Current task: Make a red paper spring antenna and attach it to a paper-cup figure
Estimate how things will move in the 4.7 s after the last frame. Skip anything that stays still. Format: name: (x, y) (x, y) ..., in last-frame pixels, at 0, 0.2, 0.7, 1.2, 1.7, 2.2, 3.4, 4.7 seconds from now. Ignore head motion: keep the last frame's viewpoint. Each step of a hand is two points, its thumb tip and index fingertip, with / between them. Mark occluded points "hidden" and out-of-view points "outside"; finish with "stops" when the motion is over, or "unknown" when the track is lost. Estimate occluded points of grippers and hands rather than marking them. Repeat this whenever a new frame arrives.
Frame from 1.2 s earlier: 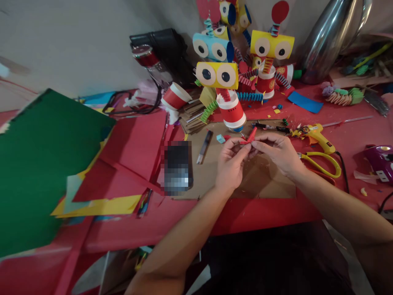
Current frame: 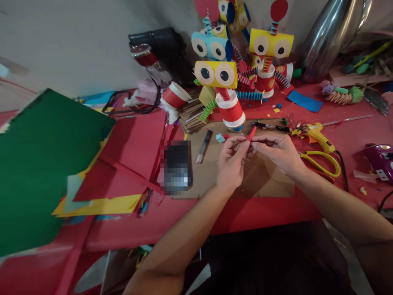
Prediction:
left hand: (252, 141)/(244, 140) (252, 142)/(246, 139) (253, 144)/(253, 142) (249, 146)/(248, 141) (248, 143)/(244, 143) (252, 145)/(245, 144) (251, 146)/(249, 141) (252, 146)/(245, 143)

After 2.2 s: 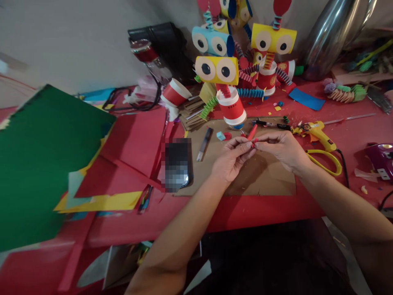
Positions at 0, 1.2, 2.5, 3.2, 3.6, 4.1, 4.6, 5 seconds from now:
left hand: (253, 143)/(246, 142) (252, 144)/(250, 139) (253, 144)/(246, 141) (253, 144)/(247, 142) (255, 144)/(247, 140) (251, 143)/(246, 138) (251, 141)/(246, 138) (254, 144)/(251, 136)

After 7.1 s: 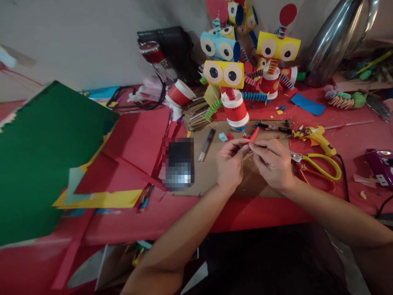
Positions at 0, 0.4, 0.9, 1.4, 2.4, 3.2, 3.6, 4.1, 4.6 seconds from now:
right hand: (254, 151)/(243, 148) (255, 150)/(243, 144) (257, 144)/(248, 143) (258, 148)/(246, 149) (258, 144)/(256, 143) (256, 143)/(257, 144) (256, 145)/(255, 144) (257, 145)/(255, 148) (255, 150)/(246, 150)

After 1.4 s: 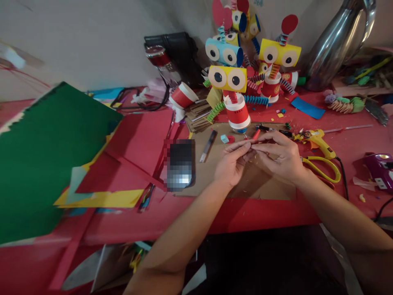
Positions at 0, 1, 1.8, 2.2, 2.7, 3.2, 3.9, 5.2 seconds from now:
left hand: (252, 143)/(251, 141) (255, 146)/(254, 142) (256, 147)/(251, 144) (255, 148)/(250, 144) (257, 150)/(251, 146) (255, 148)/(250, 144) (254, 145)/(250, 140) (254, 146)/(237, 146)
right hand: (259, 150)/(247, 150) (259, 146)/(257, 145) (258, 145)/(258, 146) (257, 147)/(256, 147) (258, 148)/(256, 150) (256, 152)/(247, 152) (260, 150)/(248, 150) (253, 150)/(250, 141)

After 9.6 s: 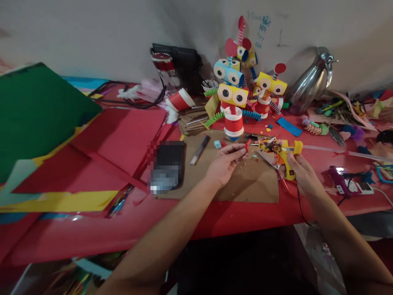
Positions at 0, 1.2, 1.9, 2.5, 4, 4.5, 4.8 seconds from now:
small red folded paper spring: (247, 147) (247, 149) (247, 149) (246, 148) (228, 177) (229, 177) (230, 171)
yellow hot glue gun: (286, 152) (283, 151) (285, 151) (293, 145) (296, 149) stops
left hand: (247, 151)/(245, 146) (249, 151)/(246, 148) (249, 152)/(246, 148) (248, 151)/(245, 147) (227, 176)/(231, 176) (229, 177)/(230, 175) (228, 170)/(228, 167)
right hand: (288, 153)/(285, 162) (281, 155)/(281, 165) (281, 155)/(281, 163) (294, 143)/(292, 153) (279, 199)/(276, 196) (278, 202)/(273, 198) (276, 191)/(271, 190)

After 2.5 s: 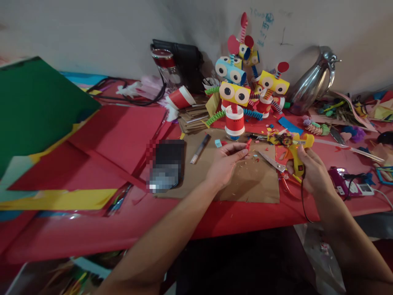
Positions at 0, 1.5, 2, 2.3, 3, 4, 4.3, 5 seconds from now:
small red folded paper spring: (247, 147) (229, 176) (230, 177) (230, 171) (217, 161) (219, 160) (221, 163) (226, 174)
left hand: (250, 151)/(246, 147) (228, 176)/(231, 176) (229, 176)/(230, 175) (229, 170)/(228, 167) (217, 161)/(213, 157) (218, 159)/(217, 157) (221, 164)/(219, 160) (227, 173)/(224, 170)
right hand: (297, 143)/(294, 154) (280, 199)/(276, 196) (278, 202)/(274, 198) (277, 191)/(272, 190) (268, 143)/(264, 147) (263, 139)/(259, 141) (247, 148)/(242, 149) (227, 173)/(225, 175)

